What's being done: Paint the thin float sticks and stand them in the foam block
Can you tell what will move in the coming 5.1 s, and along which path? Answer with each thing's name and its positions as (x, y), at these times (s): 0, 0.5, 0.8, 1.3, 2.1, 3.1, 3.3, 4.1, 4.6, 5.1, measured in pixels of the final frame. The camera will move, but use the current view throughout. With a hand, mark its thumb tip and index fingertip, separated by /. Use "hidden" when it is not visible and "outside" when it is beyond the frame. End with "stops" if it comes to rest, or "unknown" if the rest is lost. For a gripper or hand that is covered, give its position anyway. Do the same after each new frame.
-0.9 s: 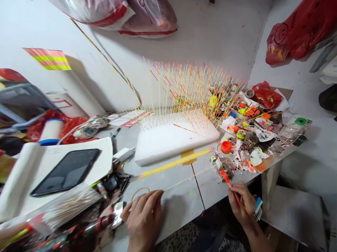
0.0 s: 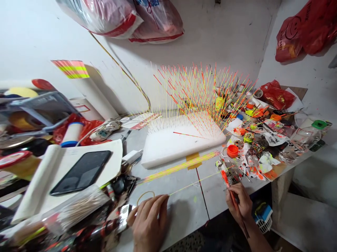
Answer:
orange-tipped paintbrush: (234, 202) (234, 201) (233, 201) (236, 200) (226, 204) (230, 203) (253, 190) (245, 142) (248, 152) (245, 201)
right hand: (230, 191)/(228, 191) (229, 192)/(227, 192) (229, 192)/(227, 191) (231, 190)/(229, 189) (221, 197)/(220, 196) (225, 198)/(226, 198) (243, 182)/(244, 180) (237, 141)/(241, 147) (240, 150)/(238, 152) (239, 194)/(237, 192)

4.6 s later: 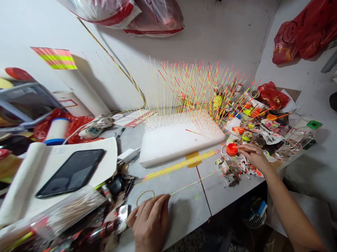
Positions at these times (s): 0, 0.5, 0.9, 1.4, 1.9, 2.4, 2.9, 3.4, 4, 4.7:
orange-tipped paintbrush: (247, 150) (247, 196) (223, 209) (221, 207) (221, 207) (218, 210) (211, 214) (212, 212) (204, 219) (203, 217)
right hand: (240, 149)/(237, 150) (241, 189)/(239, 188) (218, 199)/(216, 201) (217, 198)/(214, 199) (216, 198)/(214, 198) (215, 203)/(212, 203) (208, 205)/(205, 206) (208, 203)/(205, 203) (202, 213)/(197, 214) (201, 211)/(197, 212)

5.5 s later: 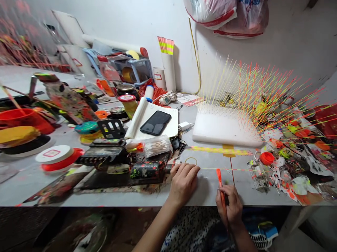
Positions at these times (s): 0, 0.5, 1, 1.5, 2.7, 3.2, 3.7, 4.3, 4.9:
orange-tipped paintbrush: (223, 200) (223, 199) (218, 203) (214, 199) (205, 202) (205, 200) (208, 205) (214, 201) (211, 203)
left hand: (195, 170)/(200, 170) (195, 170)/(200, 170) (195, 170)/(200, 170) (195, 171)/(200, 171) (187, 172)/(193, 171) stops
right hand: (221, 193)/(219, 190) (221, 191)/(219, 189) (217, 197)/(214, 195) (213, 194)/(210, 190) (204, 197)/(201, 194) (204, 194)/(201, 191) (208, 200)/(204, 197) (214, 195)/(211, 192) (210, 198)/(207, 195)

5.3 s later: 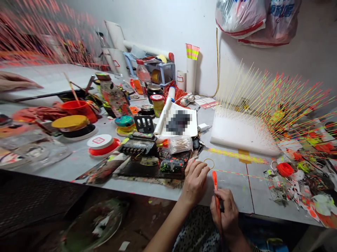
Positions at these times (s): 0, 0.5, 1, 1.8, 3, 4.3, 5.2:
orange-tipped paintbrush: (217, 203) (215, 200) (216, 200) (229, 222) (295, 208) (295, 212) (297, 208)
thin float stick: (235, 174) (234, 172) (235, 173) (243, 175) (250, 138) hidden hidden
white foam block: (244, 133) (244, 133) (244, 133) (244, 133) (244, 133) (253, 133) (254, 132)
bunch of yellow float sticks: (237, 155) (237, 155) (237, 155) (237, 155) (237, 155) (237, 155) (244, 160)
left hand: (205, 172)/(211, 170) (204, 172)/(210, 170) (204, 172)/(210, 170) (211, 174)/(214, 175) (252, 139)/(251, 140) (230, 143)/(220, 135) (223, 154)/(223, 154)
right hand: (217, 198)/(214, 193) (215, 195)/(211, 191) (215, 195)/(212, 191) (227, 215)/(224, 213) (288, 199)/(291, 198) (290, 197)/(289, 197) (292, 200)/(292, 199)

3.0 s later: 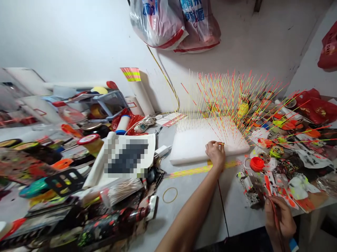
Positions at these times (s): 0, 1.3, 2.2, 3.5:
orange-tipped paintbrush: (274, 210) (276, 214) (278, 208) (274, 155)
white foam block: (208, 141) (215, 140) (212, 141) (212, 141)
bunch of yellow float sticks: (203, 169) (203, 169) (217, 171) (207, 168)
left hand: (221, 144)/(222, 144) (198, 158)/(187, 152) (194, 174)/(195, 173) (190, 169)/(192, 171)
right hand: (266, 202)/(269, 199) (267, 199)/(269, 197) (270, 201)/(273, 198) (260, 154)/(265, 159)

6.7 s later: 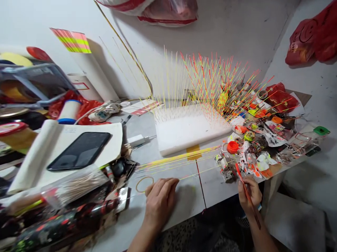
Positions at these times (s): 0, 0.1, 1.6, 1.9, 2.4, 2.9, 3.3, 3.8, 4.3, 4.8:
orange-tipped paintbrush: (246, 192) (244, 190) (239, 188) (240, 188) (239, 194) (231, 192) (230, 192) (232, 193) (224, 196) (223, 195)
right hand: (241, 183)/(242, 183) (238, 182)/(239, 181) (235, 180)/(234, 179) (236, 178)/(236, 178) (235, 185)/(234, 184) (228, 185)/(226, 184) (227, 184)/(226, 183) (228, 186)/(227, 185) (220, 188)/(219, 187) (221, 186)/(219, 186)

